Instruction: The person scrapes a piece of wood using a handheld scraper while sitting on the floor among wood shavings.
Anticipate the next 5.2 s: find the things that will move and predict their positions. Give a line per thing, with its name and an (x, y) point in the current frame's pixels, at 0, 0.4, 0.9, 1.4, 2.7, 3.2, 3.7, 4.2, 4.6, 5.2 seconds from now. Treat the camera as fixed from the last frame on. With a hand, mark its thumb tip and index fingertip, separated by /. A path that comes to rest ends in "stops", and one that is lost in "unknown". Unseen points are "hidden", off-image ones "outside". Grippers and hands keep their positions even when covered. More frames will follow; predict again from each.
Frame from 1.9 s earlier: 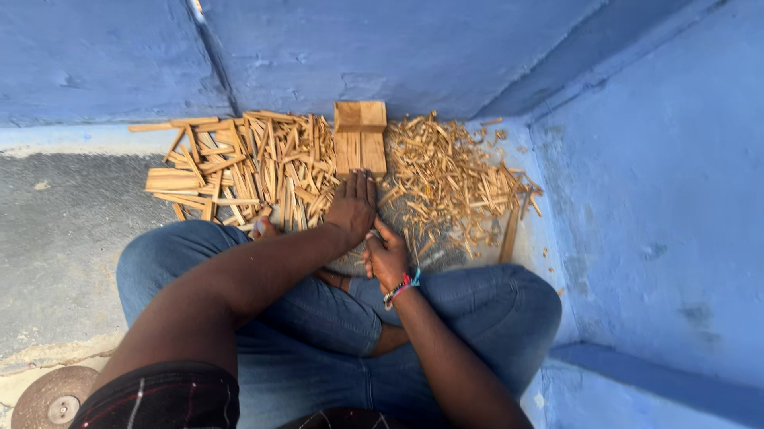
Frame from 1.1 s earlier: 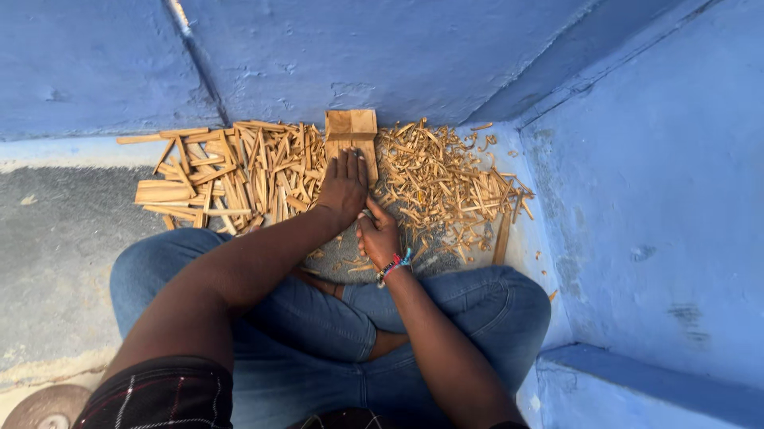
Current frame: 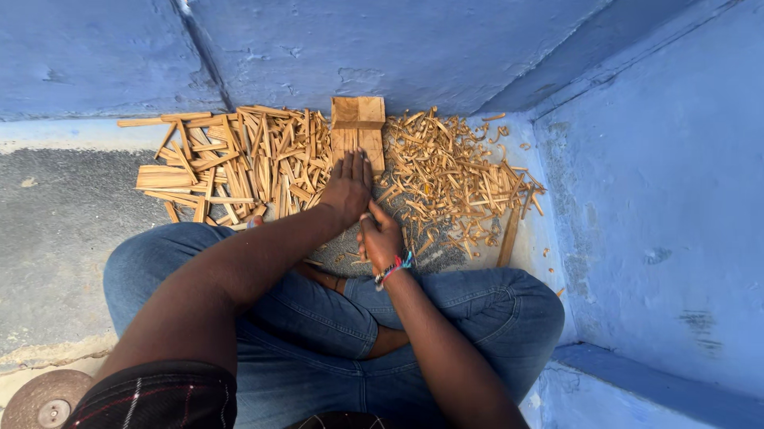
flat metal scraper: (364, 214) (363, 193) (408, 163) (377, 182) (373, 201) (367, 201) (368, 192) (369, 202) (368, 221) (370, 215)
left hand: (362, 190)/(365, 156) (360, 172)/(363, 141) (336, 135)/(353, 109) (347, 170)/(351, 165) (353, 187)/(358, 150) (354, 175)/(357, 149) (356, 170)/(360, 141) (368, 180)/(372, 147) (370, 205)/(370, 170) (370, 203)/(368, 163)
right hand: (362, 218)/(369, 199) (361, 195)/(362, 179) (398, 186)/(411, 173) (373, 210)/(383, 191) (373, 225)/(379, 209) (367, 227)/(370, 209) (369, 210)/(371, 196) (367, 204)/(370, 190) (366, 224)/(370, 210) (371, 218)/(372, 204)

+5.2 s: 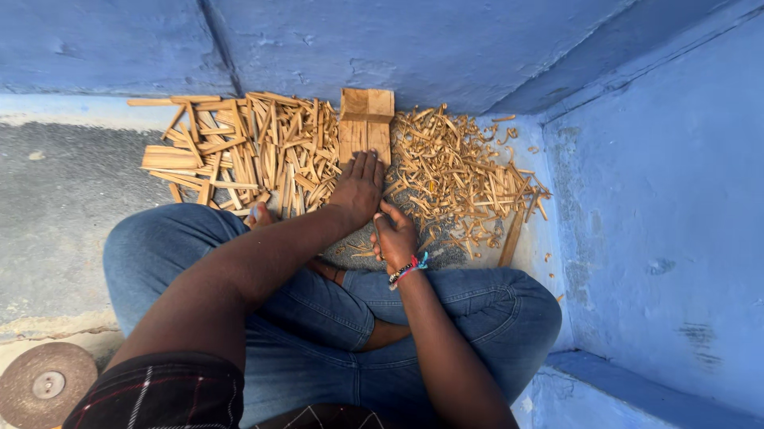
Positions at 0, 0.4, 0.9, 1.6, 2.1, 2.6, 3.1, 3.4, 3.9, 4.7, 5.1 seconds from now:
flat metal scraper: (376, 212) (371, 192) (365, 177) (431, 159) (390, 183) (375, 198) (372, 197) (373, 189) (371, 182) (372, 202) (371, 195)
thin wooden stick: (363, 139) hidden hidden (366, 141) (362, 139) (364, 137) (364, 132) (364, 122) (364, 126) (363, 133) hidden
left hand: (376, 200)/(376, 160) (371, 172)/(373, 139) (363, 169)/(371, 133) (355, 164)/(367, 146) (355, 164)/(362, 156) (353, 165)/(360, 147) (364, 175)/(366, 143) (363, 165)/(365, 133) (367, 160)/(367, 126) (370, 173)/(369, 147) (370, 165)/(371, 136)
right hand: (376, 216)/(378, 201) (371, 192)/(374, 181) (365, 180)/(370, 171) (419, 186)/(414, 184) (387, 208)/(390, 199) (374, 224)/(381, 210) (371, 216)/(376, 203) (371, 207)/(376, 195) (371, 189)/(374, 175) (370, 205)/(369, 194) (369, 195)/(369, 185)

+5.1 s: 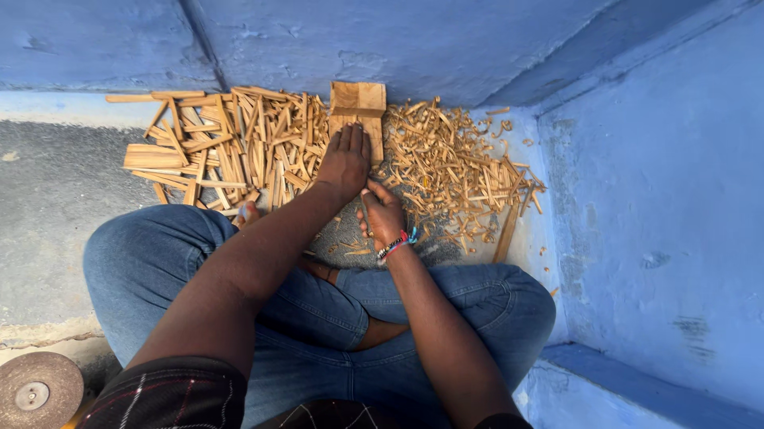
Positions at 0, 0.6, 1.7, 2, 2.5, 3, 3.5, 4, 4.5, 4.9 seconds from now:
flat metal scraper: (364, 191) (360, 178) (403, 171) (396, 159) (392, 169) (373, 179) (372, 180) (389, 162) (386, 170) (381, 180)
thin wooden stick: hidden hidden (357, 126) (358, 129) (391, 124) (390, 137) (404, 138) (383, 132) (365, 126) (361, 125)
left hand: (362, 160)/(363, 130) (359, 151)/(359, 129) (350, 157)/(357, 136) (352, 162)/(363, 149) (369, 120)/(385, 114) (395, 129)/(400, 125) (388, 128)/(397, 131) (347, 121)/(348, 123) (351, 153)/(357, 143) (354, 159)/(359, 147)
right hand: (362, 191)/(361, 180) (360, 178)/(360, 169) (400, 196)/(398, 188) (391, 185)/(387, 181) (385, 188)/(385, 182) (369, 192)/(374, 183) (367, 195)/(375, 183) (381, 189)/(384, 177) (380, 193)/(379, 185) (377, 206)/(379, 194)

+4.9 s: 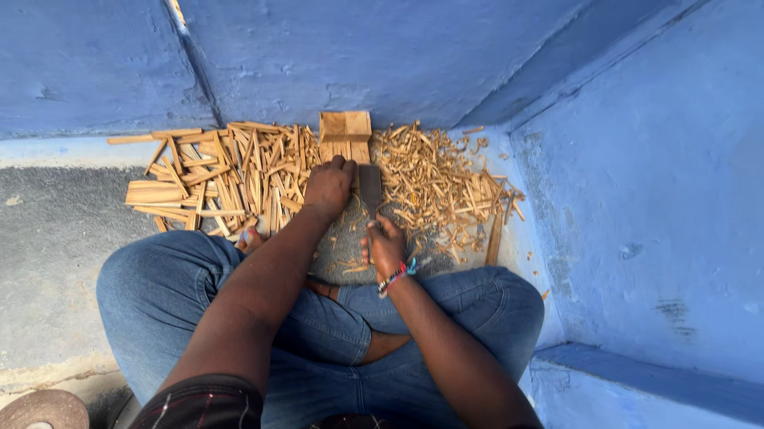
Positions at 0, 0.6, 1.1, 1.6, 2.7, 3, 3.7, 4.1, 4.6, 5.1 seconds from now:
flat metal scraper: (371, 200) (362, 211) (358, 199) (359, 193) (356, 176) (386, 151) (365, 180) (357, 187) (358, 187) (371, 187)
thin wooden stick: (350, 151) (350, 156) (344, 147) hidden hidden hidden (332, 137) (348, 147) (359, 143) (343, 149)
left hand: (345, 183)/(349, 172) (346, 188)/(352, 171) (347, 178)/(344, 158) (347, 174)/(344, 153) (347, 184)/(343, 161) (359, 176)/(334, 157) (316, 147)/(319, 143) (338, 143)/(343, 137) (342, 148)/(348, 142) (338, 170)/(337, 168)
right hand: (370, 224)/(371, 214) (365, 234)/(367, 223) (360, 218)/(360, 209) (360, 210)/(361, 200) (358, 193)/(358, 185) (386, 187)/(388, 173) (357, 206)/(357, 196) (350, 212)/(359, 197) (357, 214)/(363, 199) (368, 211)/(373, 202)

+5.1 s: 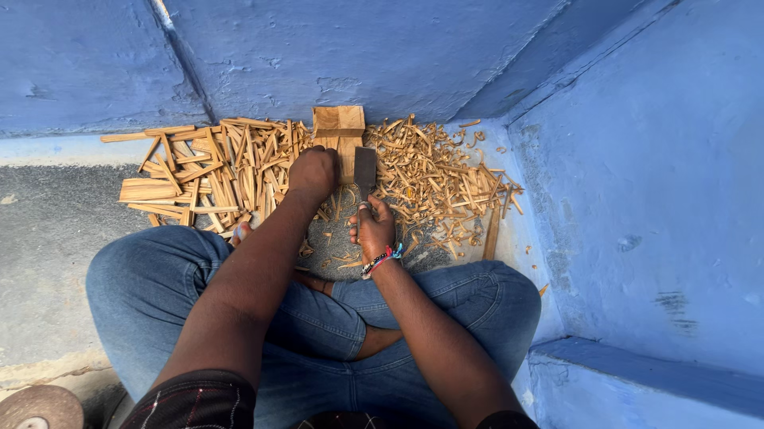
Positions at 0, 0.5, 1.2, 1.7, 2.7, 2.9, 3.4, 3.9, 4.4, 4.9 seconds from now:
flat metal scraper: (364, 182) (365, 193) (357, 193) (356, 188) (352, 176) (350, 174) (351, 174) (389, 156) (380, 171) (361, 181)
thin wooden stick: (337, 144) (340, 147) (340, 144) (337, 142) hidden hidden (341, 144) (342, 145) (343, 146) (360, 149)
left hand: (331, 165)/(330, 163) (336, 174)/(338, 161) (337, 172)/(342, 158) (338, 164)/(342, 159) (333, 154)/(339, 142) (331, 157)/(338, 143) (330, 171)/(335, 152) (348, 180)/(335, 155) (328, 148)/(329, 144) (351, 140)/(362, 132)
right hand: (361, 207)/(367, 198) (363, 213)/(372, 199) (365, 220)/(366, 205) (362, 214)/(363, 200) (357, 197)/(358, 183) (354, 193)/(356, 179) (352, 188)/(354, 175) (381, 187)/(390, 169) (374, 196)/(382, 181) (359, 204)/(365, 188)

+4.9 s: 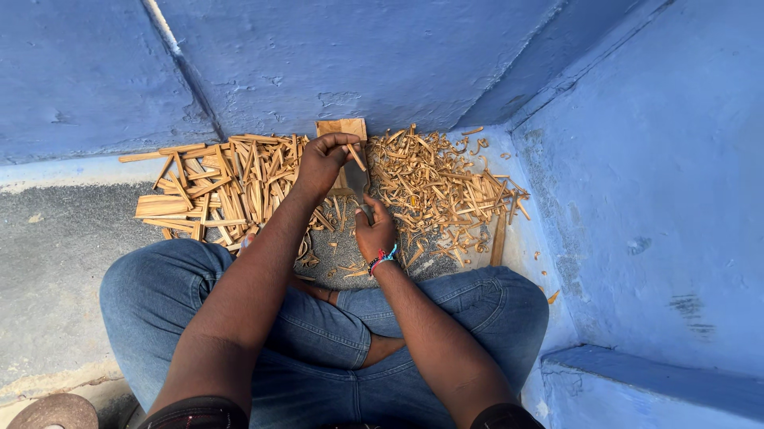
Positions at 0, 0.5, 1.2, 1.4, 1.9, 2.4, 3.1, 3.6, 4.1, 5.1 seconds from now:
flat metal scraper: (359, 188) (361, 185) (364, 184) (366, 187) (360, 180) (360, 191) (344, 189) (343, 183) (358, 189) (344, 197)
thin wooden stick: (356, 156) (354, 152) hidden hidden hidden hidden hidden hidden (336, 160) (329, 152)
left hand: (347, 148)/(357, 139) (346, 143)/(352, 138) (327, 162)/(329, 162) (324, 163)/(327, 154) (326, 186)/(332, 164) (320, 177)/(330, 155) (321, 170)/(331, 153) (321, 177)/(326, 152) (324, 183)/(333, 169) (322, 174)/(328, 160)
right hand: (357, 210)/(364, 195) (359, 210)/(367, 195) (363, 210)/(370, 196) (363, 210)/(370, 197) (361, 204)/(367, 192) (356, 215)/(365, 200) (346, 214)/(350, 202) (343, 204)/(347, 193) (356, 212)/(362, 198) (348, 220)/(350, 208)

